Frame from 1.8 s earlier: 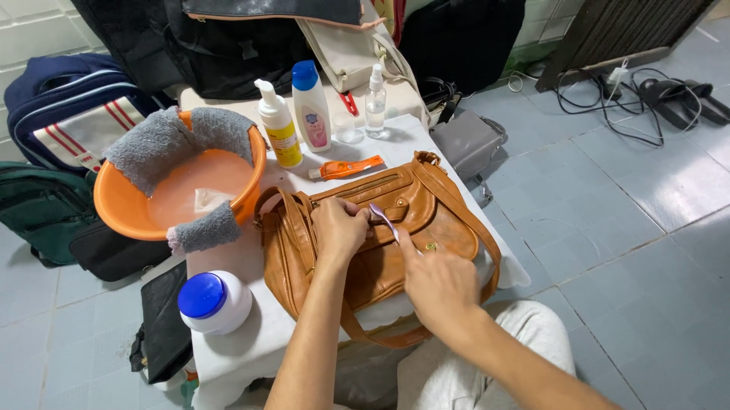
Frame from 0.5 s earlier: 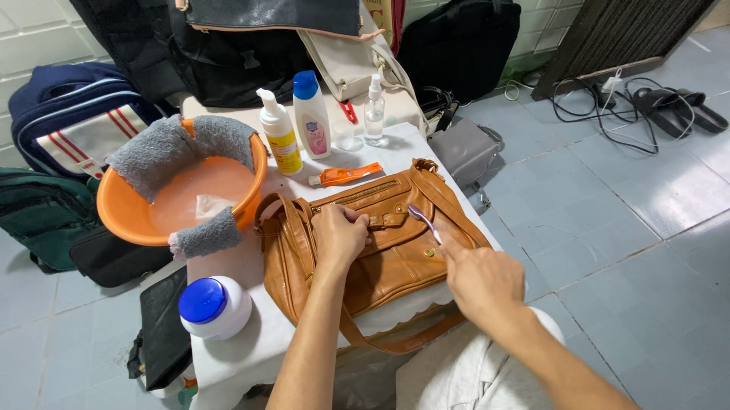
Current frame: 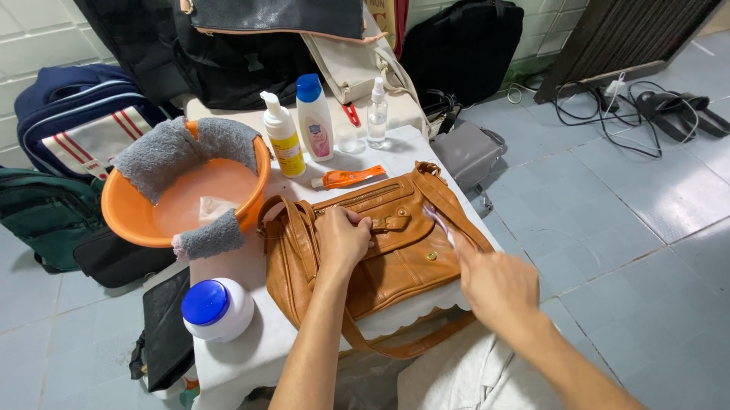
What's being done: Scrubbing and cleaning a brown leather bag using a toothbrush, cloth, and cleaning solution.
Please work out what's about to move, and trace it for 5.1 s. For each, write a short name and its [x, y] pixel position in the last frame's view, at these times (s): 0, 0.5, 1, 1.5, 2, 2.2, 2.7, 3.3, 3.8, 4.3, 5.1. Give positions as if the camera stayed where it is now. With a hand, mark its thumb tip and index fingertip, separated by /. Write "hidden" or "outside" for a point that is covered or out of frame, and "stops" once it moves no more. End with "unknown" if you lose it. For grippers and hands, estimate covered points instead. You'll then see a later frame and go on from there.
purple and white toothbrush: [446, 230] [453, 250] [441, 253] [391, 276] [350, 273] [343, 274] [350, 260] [358, 228] [323, 245] [344, 263] [390, 254]
left hand: [366, 220]/[363, 229] [368, 220]/[363, 227] [363, 286]/[338, 263] [328, 291]/[323, 261] [308, 285]/[295, 266] [327, 278]/[292, 263] [313, 284]/[290, 269] [326, 300]/[294, 282] [324, 309]/[309, 283] [285, 301]/[267, 280] [303, 303]/[288, 268]
right hand: [462, 253]/[454, 235] [473, 263]/[463, 257] [463, 274]/[453, 267] [414, 288]/[406, 283] [368, 288]/[363, 269] [359, 293]/[357, 274] [367, 283]/[363, 252] [375, 245]/[367, 234] [348, 253]/[336, 240] [371, 267]/[357, 256] [417, 256]/[407, 250]

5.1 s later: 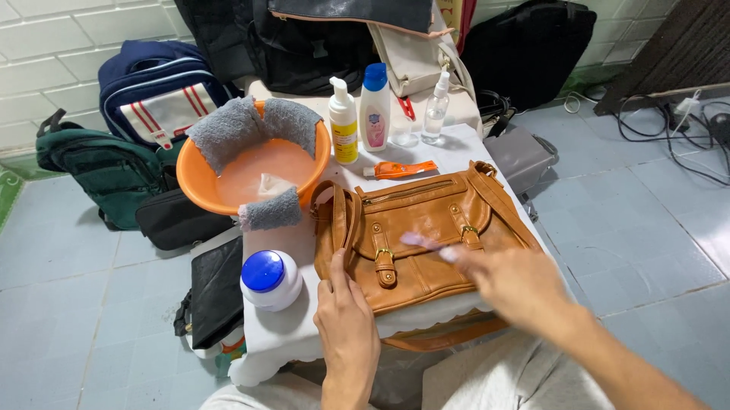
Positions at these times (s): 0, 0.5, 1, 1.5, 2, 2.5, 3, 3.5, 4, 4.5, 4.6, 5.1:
purple and white toothbrush: [440, 249] [475, 244] [423, 269] [528, 241] [475, 227] [486, 114] [476, 114] [471, 132] [469, 167] [462, 172] [464, 172] [463, 109]
brown leather shoulder bag: [420, 241] [423, 240] [422, 239] [422, 240] [424, 247] [426, 243] [423, 230] [424, 226] [422, 227] [422, 233] stops
left hand: [352, 284]/[341, 248] [355, 283]/[344, 248] [357, 283]/[345, 247] [368, 283]/[351, 248] [373, 291]/[367, 247] [373, 286]/[390, 244] [405, 269]/[385, 240] [396, 263]/[384, 235] [391, 255]/[383, 234] [387, 244]/[381, 233] [382, 233]/[376, 221] [405, 195]/[366, 164]
right hand: [470, 256]/[457, 248] [489, 263]/[485, 253] [454, 280]/[449, 274] [545, 262]/[544, 256] [477, 256]/[492, 258] [490, 138]/[480, 163] [477, 128]/[470, 152] [474, 156]/[475, 178] [465, 192]/[462, 208] [460, 201]/[465, 218] [463, 198]/[467, 216] [453, 123]/[452, 145]

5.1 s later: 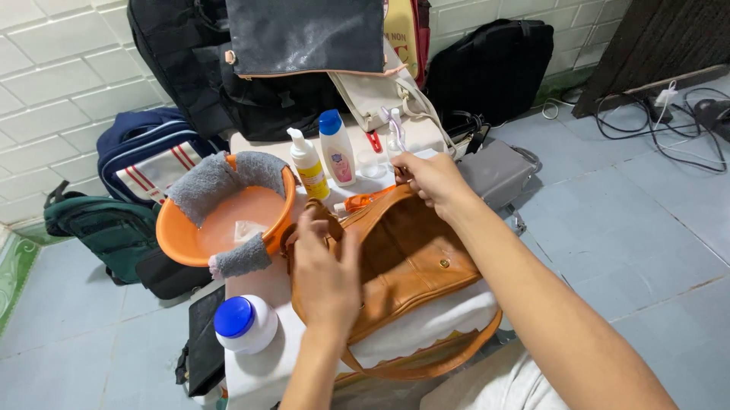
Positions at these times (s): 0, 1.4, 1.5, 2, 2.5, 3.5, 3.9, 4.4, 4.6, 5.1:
purple and white toothbrush: [400, 145] [528, 203] [536, 207] [458, 237] [388, 262] [350, 286] [333, 296] [345, 307] [338, 306] [360, 323]
left hand: [355, 231]/[314, 208] [331, 194]/[324, 189] [327, 198]/[324, 179] [396, 306]/[367, 269] [376, 330]/[320, 302] [395, 359]/[318, 311] [382, 368]/[320, 315] [381, 364]/[317, 316] [369, 361]/[316, 316] [393, 360]/[316, 314]
right hand: [394, 158]/[398, 178] [526, 232]/[527, 229] [531, 236]/[532, 234] [483, 259]/[468, 240] [424, 286]/[393, 244] [376, 314]/[362, 279] [356, 326]/[344, 293] [371, 349]/[356, 306] [363, 352]/[352, 306] [387, 355]/[372, 324]

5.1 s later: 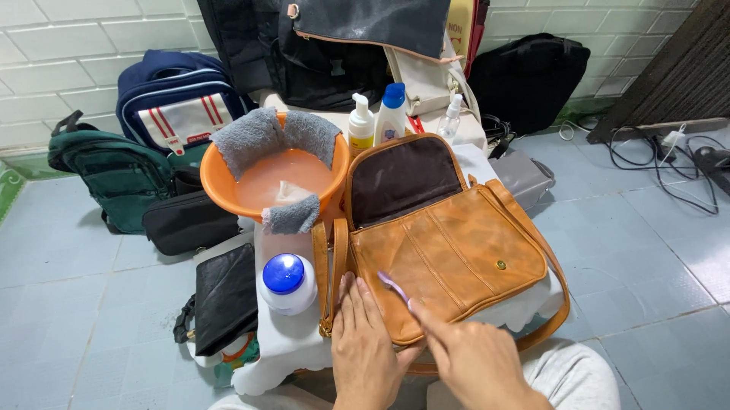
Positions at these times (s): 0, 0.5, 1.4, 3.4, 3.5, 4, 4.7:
purple and white toothbrush: [406, 300] [403, 268] [402, 308] [398, 309] [392, 269] [427, 303] [397, 270]
left hand: [427, 342]/[360, 284] [419, 346]/[359, 285] [412, 334]/[358, 281] [383, 312]/[358, 286] [391, 316]/[360, 282] [428, 342]/[359, 285] [430, 339]/[362, 279]
right hand: [433, 334]/[417, 302] [411, 318]/[410, 266] [415, 345]/[412, 305] [398, 321]/[392, 291] [403, 310]/[390, 257] [441, 333]/[414, 302] [418, 301]/[386, 255]

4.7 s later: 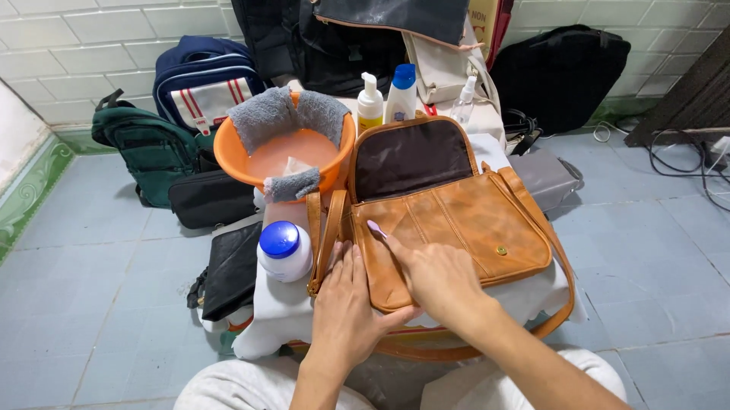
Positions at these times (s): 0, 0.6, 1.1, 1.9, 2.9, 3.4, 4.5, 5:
purple and white toothbrush: [388, 239] [382, 230] [400, 256] [427, 294] [448, 306] [454, 309] [516, 288] [529, 292]
right hand: [406, 271]/[378, 224] [400, 254]/[376, 217] [422, 282]/[382, 239] [452, 330]/[433, 285] [456, 341]/[451, 305] [475, 328]/[447, 314] [521, 324]/[511, 306] [533, 331]/[526, 310]

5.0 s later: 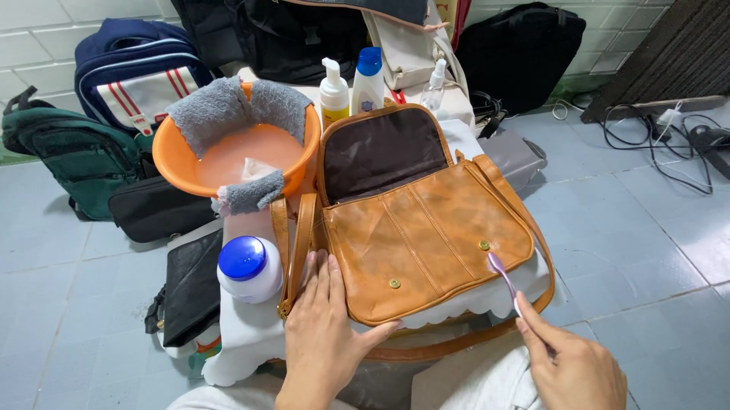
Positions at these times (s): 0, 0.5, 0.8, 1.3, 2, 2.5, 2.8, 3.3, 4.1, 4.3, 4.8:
purple and white toothbrush: [512, 290] [525, 273] [450, 303] [416, 320] [435, 271] [393, 203] [411, 231] [414, 248] [443, 294] [458, 318] [405, 239]
right hand: [519, 332]/[510, 309] [531, 312]/[522, 295] [476, 343]/[463, 311] [438, 365]/[432, 327] [462, 306]/[450, 273] [407, 228]/[404, 206] [431, 260]/[422, 234] [436, 277]/[422, 240] [474, 336]/[460, 292] [492, 364]/[478, 317] [425, 269]/[419, 235]

